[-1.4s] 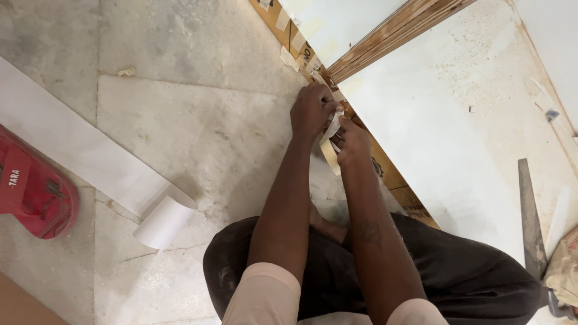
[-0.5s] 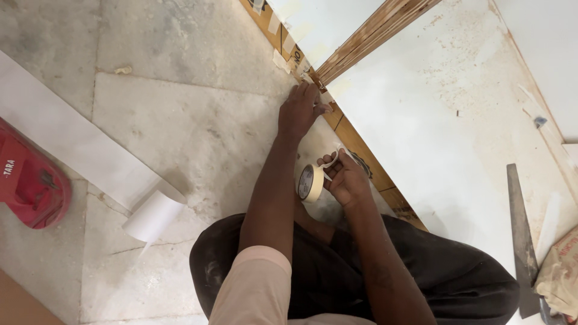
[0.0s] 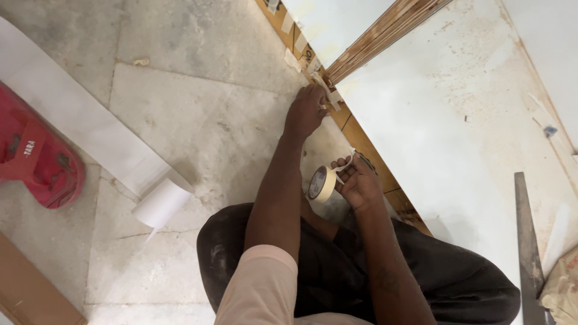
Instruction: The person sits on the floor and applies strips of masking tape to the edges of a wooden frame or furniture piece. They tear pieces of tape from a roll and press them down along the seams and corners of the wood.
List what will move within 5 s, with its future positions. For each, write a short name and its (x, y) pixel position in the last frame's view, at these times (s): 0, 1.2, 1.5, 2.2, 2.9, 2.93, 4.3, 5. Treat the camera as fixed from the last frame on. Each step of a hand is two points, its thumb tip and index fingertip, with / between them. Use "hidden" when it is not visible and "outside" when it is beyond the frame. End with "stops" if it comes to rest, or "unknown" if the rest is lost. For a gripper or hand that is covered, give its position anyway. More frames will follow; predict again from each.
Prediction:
roll of masking tape: (322, 184) (323, 188) (323, 188) (321, 188) (321, 186) (321, 186) (363, 221) outside
left hand: (329, 113)/(322, 99) (327, 97)/(313, 95) (327, 98)/(315, 96) (323, 95)/(315, 93) (326, 94)/(317, 96) (326, 94)/(317, 96) (385, 195)/(375, 178) (426, 319)/(426, 318)
right hand: (356, 153)/(349, 160) (354, 156)/(349, 162) (353, 155)/(348, 162) (352, 155)/(346, 162) (351, 153)/(345, 160) (351, 153)/(345, 160) (377, 201)/(374, 196) (396, 307)/(395, 287)

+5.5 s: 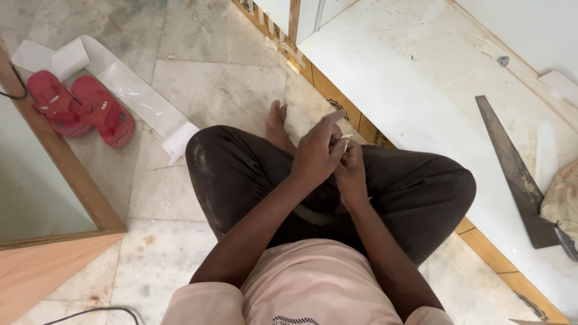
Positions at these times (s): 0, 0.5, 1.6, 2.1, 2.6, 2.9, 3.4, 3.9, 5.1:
roll of masking tape: (341, 149) (336, 80) (306, 52) (305, 51) (307, 49) (314, 43) (326, 34) (339, 24) (350, 26)
left hand: (344, 140)/(342, 118) (293, 82)/(291, 82) (301, 73)/(302, 73) (301, 69)/(300, 71) (300, 68)/(297, 74) (298, 68)/(296, 77) (293, 68)/(298, 77) (297, 60)/(301, 75) (315, 49)/(290, 62)
right hand: (329, 157)/(336, 142) (325, 81)/(330, 76) (304, 51)/(310, 52) (304, 49)/(311, 51) (305, 49)/(312, 48) (306, 48)/(315, 45) (310, 44)/(315, 42) (309, 45)/(315, 43) (342, 25)/(350, 23)

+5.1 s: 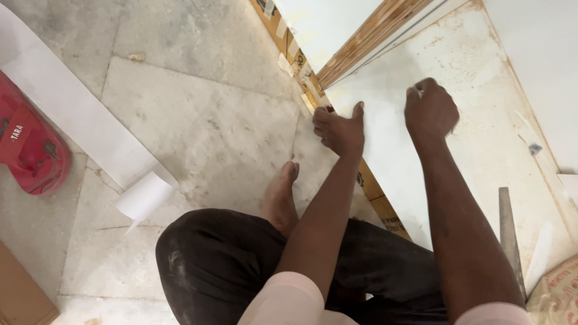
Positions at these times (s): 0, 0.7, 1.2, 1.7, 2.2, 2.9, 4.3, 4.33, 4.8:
roll of masking tape: (419, 94) (458, 184) (408, 188) (394, 201) (410, 199) (390, 209) (381, 141) (381, 141) (387, 136)
left hand: (362, 105)/(322, 109) (354, 129)/(327, 121) (392, 184)/(383, 171) (383, 185)/(375, 182) (385, 183)/(378, 185) (353, 178)/(351, 180) (350, 140)/(349, 140) (350, 140)/(349, 140) (352, 141)/(347, 151)
right hand: (409, 89)/(419, 89) (459, 177)/(467, 164) (412, 203)/(410, 178) (401, 218)/(394, 186) (403, 211)/(413, 179) (383, 218)/(387, 198) (383, 142)/(381, 137) (384, 142)/(381, 137) (389, 141)/(386, 134)

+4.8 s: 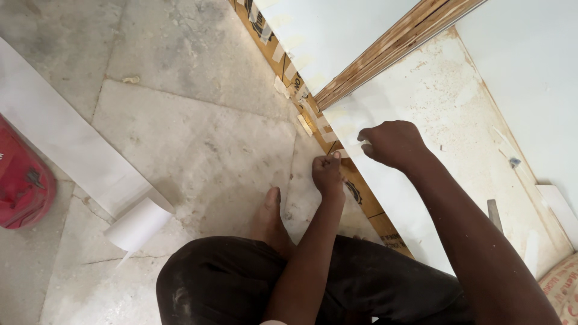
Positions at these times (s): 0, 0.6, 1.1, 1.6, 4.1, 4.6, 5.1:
roll of masking tape: (367, 144) (391, 141) (411, 138) (422, 135) outside outside hidden
left hand: (337, 151)/(333, 160) (346, 149)/(339, 161) (362, 145)/(339, 154) (369, 145)/(334, 151) unknown
right hand: (368, 149)/(366, 142) (368, 144)/(375, 141) (362, 147)/(374, 140) (417, 136)/(423, 135) outside outside outside

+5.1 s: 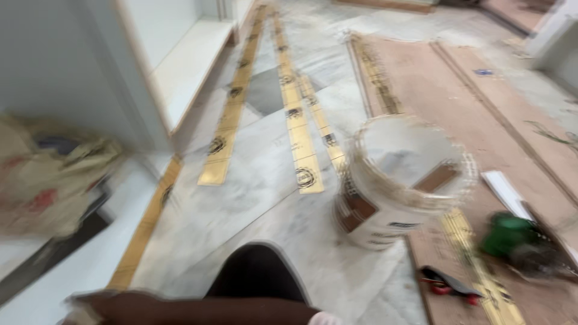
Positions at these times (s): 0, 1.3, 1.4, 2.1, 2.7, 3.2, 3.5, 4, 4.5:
roll of masking tape: hidden outside outside outside outside (66, 285) (61, 285) (51, 284) (40, 282)
thin curved edge-banding strip: (157, 158) (157, 158) (157, 158) (157, 158) (141, 172) (144, 173) (131, 177) (102, 191) (135, 165)
hand saw: (54, 253) (54, 253) (54, 253) (54, 253) (54, 253) (54, 253) (104, 257) (105, 216) (109, 269)
right hand: outside/(77, 306) (188, 227)/(185, 200) (188, 224)/(185, 197) (187, 185)/(188, 185) (145, 206)/(159, 190) (147, 211)/(160, 195) (109, 219)/(111, 215) (63, 261)/(73, 259) (113, 219)/(110, 216)

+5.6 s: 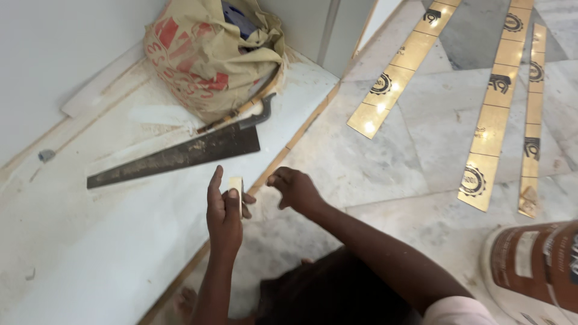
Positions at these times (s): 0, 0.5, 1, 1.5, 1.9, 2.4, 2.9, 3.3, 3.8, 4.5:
roll of masking tape: (236, 197) (171, 236) (165, 238) (170, 244) (187, 222) (134, 281) outside (78, 321) (122, 306) (139, 273)
left hand: (234, 188)/(217, 166) (214, 248)/(196, 219) (200, 239)/(192, 221) (207, 232)/(198, 215) (209, 232)/(204, 218) (168, 287)/(166, 284) (90, 304)/(99, 312) (113, 297)/(116, 306) (172, 314)/(143, 289) (184, 278)/(161, 259)
right hand: (271, 178)/(275, 184) (290, 157)/(294, 134) (323, 122)/(331, 91) (335, 110)/(348, 79) (302, 139)/(303, 125) (192, 279)/(191, 277) (219, 257)/(224, 224) (202, 295)/(207, 255) (221, 255)/(235, 221) (212, 250)/(215, 200)

